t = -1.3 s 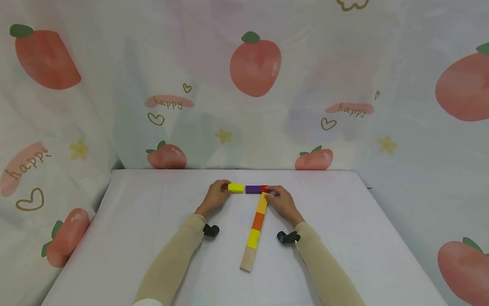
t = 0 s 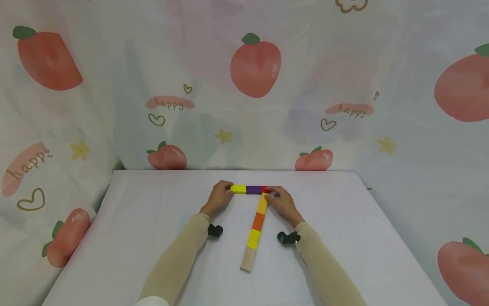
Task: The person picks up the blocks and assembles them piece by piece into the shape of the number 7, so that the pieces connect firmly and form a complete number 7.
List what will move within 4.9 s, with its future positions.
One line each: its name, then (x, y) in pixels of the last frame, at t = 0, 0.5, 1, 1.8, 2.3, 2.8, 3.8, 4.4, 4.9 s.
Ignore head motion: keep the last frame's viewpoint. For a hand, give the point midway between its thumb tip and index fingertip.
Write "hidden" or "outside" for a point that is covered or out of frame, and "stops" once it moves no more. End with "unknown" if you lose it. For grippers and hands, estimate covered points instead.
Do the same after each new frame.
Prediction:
small green cube: hidden hidden hidden (220, 201) (221, 200) (220, 200) (221, 199) (223, 193) (223, 191)
left hand: (242, 188) (242, 187) (239, 187) (230, 188) (229, 197) (229, 200) (229, 199) (231, 194) (231, 191)

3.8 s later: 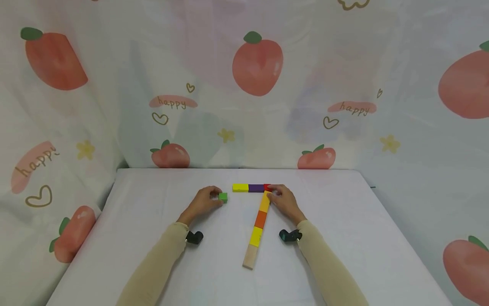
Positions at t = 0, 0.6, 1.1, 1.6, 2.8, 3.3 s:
small green cube: (223, 197) (225, 191) (225, 189) (227, 188) stops
left hand: (231, 197) (233, 192) (233, 189) (235, 188) stops

